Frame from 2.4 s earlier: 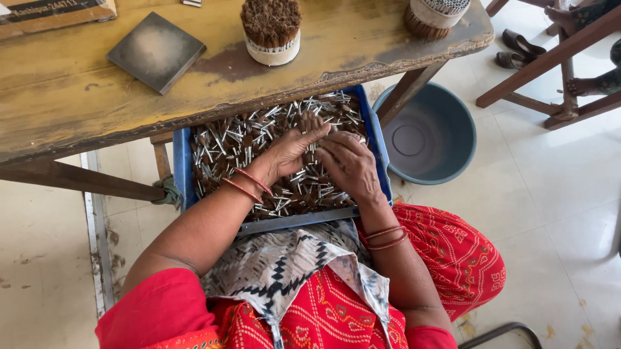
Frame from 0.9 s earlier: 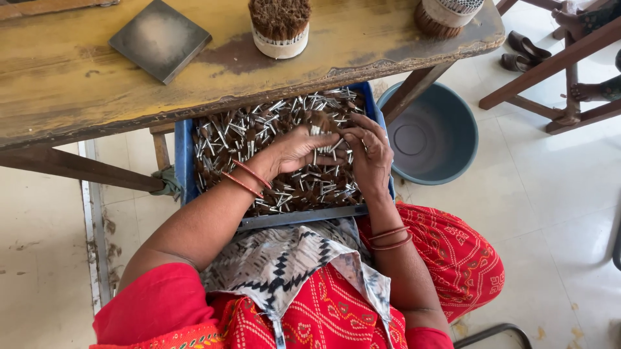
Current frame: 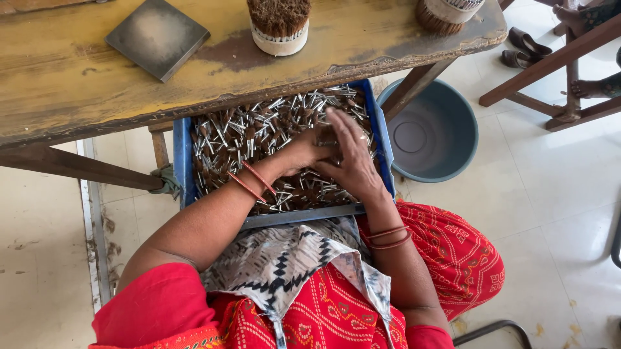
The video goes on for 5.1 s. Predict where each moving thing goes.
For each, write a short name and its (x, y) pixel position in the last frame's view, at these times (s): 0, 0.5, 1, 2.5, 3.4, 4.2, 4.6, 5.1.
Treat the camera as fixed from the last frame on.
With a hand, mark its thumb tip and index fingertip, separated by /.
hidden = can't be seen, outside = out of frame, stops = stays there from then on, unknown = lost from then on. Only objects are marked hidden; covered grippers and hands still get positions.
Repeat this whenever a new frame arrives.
round bundle of brown brush tips in a white ring: (279, 23) (279, 23) (279, 23) outside (294, 3) (282, 3) (288, 2) (289, 7)
handful of brown brush tips with metal ferrules: (328, 142) (333, 141) (351, 83) outside stops
left hand: (343, 153)/(345, 138) (336, 155)/(341, 101) (349, 78)/(350, 72) (289, 46)/outside (298, 33)/outside (294, 43)/outside (298, 43)/outside (294, 45)/outside
right hand: (314, 166)/(320, 116) (324, 156)/(329, 138) (345, 140)/(345, 136) (288, 19)/(279, 3) (264, 46)/outside (255, 33)/outside (406, 58)/(396, 49) (402, 48)/(404, 33)

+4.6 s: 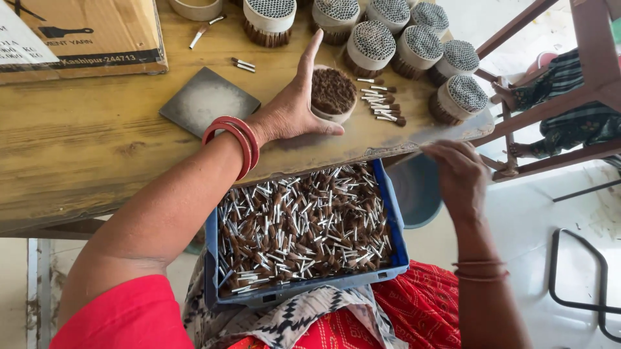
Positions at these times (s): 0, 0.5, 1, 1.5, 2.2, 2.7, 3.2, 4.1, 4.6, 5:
round bundle of brown brush tips in a white ring: (332, 95) (331, 100) (333, 97) (335, 109) (330, 114) (333, 103) (336, 111) (337, 99) (334, 109) (335, 110)
small bunch of brush tips with metal ferrules: (389, 115) (389, 115) (386, 115) (400, 79) (346, 109) (362, 146) (348, 106) hidden hidden hidden
left hand: (342, 134)/(315, 31) (341, 138)/(334, 42) (345, 131)/(338, 39) (354, 112)/(357, 62) (347, 96)/(350, 87) (340, 137)/(345, 72) (339, 149)/(357, 79) (348, 136)/(327, 38) (340, 149)/(329, 46) (338, 147)/(326, 44)
right hand: (434, 153)/(428, 147) (429, 143)/(431, 131) (395, 123)/(398, 114) (402, 88)/(406, 85) (359, 89)/(357, 80) (363, 141)/(357, 140) (352, 129)/(341, 126) (380, 100)/(377, 94) (341, 129)/(360, 43) (404, 105)/(413, 42)

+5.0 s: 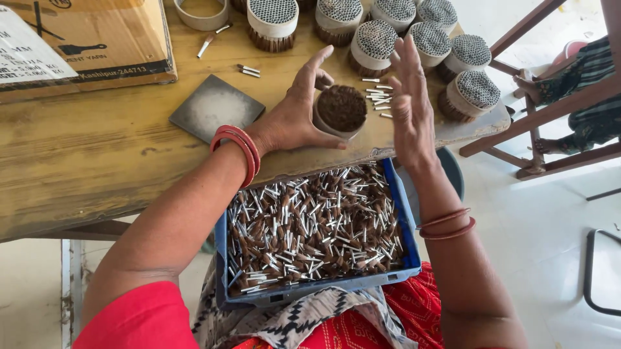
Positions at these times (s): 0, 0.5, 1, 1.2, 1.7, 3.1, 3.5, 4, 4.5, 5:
round bundle of brown brush tips in a white ring: (341, 111) (339, 115) (337, 115) (337, 128) (343, 117) (348, 121) (332, 127) (250, 131) (267, 139) (258, 118)
left hand: (344, 147)/(327, 45) (332, 138)/(328, 72) (335, 145)/(326, 86) (332, 157)/(330, 92) (327, 139)/(335, 94) (331, 151)/(342, 92) (351, 156)/(325, 104) (277, 153)/(230, 110) (295, 164)/(266, 108) (285, 141)/(243, 99)
right hand: (403, 102)/(415, 37) (345, 133)/(360, 61) (339, 149)/(343, 77) (342, 161)/(349, 90) (347, 145)/(350, 93) (347, 156)/(361, 91) (395, 167)/(407, 126) (458, 212)/(465, 191) (423, 215)/(426, 198) (419, 208)/(421, 193)

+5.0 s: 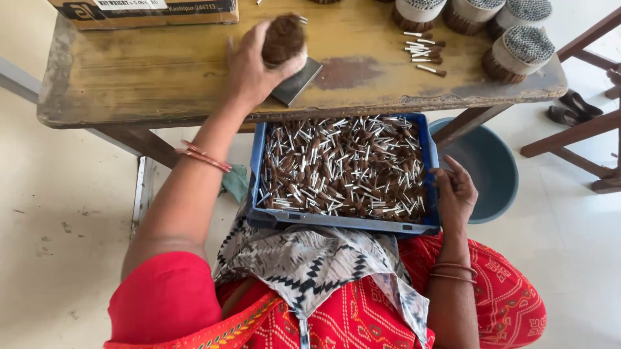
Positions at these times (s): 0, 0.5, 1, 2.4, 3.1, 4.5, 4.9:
round bundle of brown brush tips in a white ring: (284, 42) (283, 47) (279, 21) (286, 52) (277, 10) (275, 47) (257, 1)
left hand: (305, 67)/(274, 23) (299, 82)/(272, 24) (309, 54)/outside (307, 82)/(263, 14) (302, 38)/outside (297, 74)/(248, 12) (283, 22)/outside

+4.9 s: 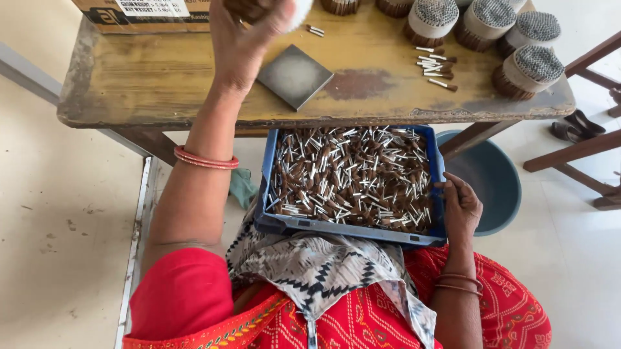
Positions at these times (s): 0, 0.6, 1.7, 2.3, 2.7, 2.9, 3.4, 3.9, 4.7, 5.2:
round bundle of brown brush tips in a white ring: (272, 8) (297, 52) (281, 46) (287, 43) (294, 61) (280, 19) (291, 69) (289, 51) (299, 61) (292, 47)
left hand: (297, 29)/outside (317, 85)/(289, 20) (302, 69)/(261, 19) (297, 56)/(266, 6) (312, 93)/(283, 35) (303, 54)/outside (307, 102)/(283, 44) (306, 86)/(264, 21) (316, 98)/(288, 38) (312, 82)/(272, 24)

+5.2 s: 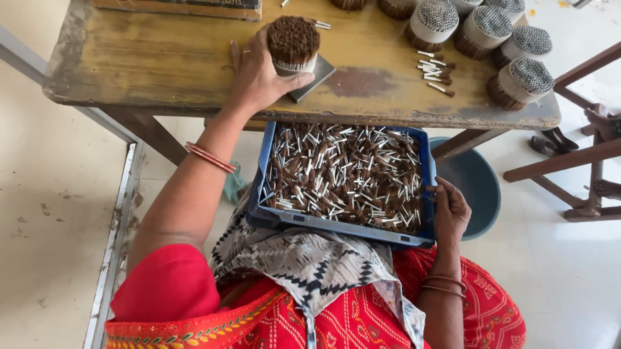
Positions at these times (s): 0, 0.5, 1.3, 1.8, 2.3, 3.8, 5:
round bundle of brown brush tips in a white ring: (293, 46) (299, 47) (378, 18) outside outside outside hidden
empty off-white cardboard ring: hidden hidden outside outside outside (416, 51) (416, 51)
empty white cardboard ring: hidden hidden outside outside outside (330, 35) (369, 64)
left hand: (313, 82)/(275, 21) (318, 71)/(288, 15) (384, 35)/(393, 32) outside outside (355, 58)/(357, 39) (359, 166)/(334, 120)
right hand: (441, 187)/(438, 179) (440, 187)/(438, 179) (440, 188)/(439, 179) (444, 183)/(443, 174) (440, 180)/(440, 171) (431, 192)/(436, 181) (421, 193)/(440, 186)

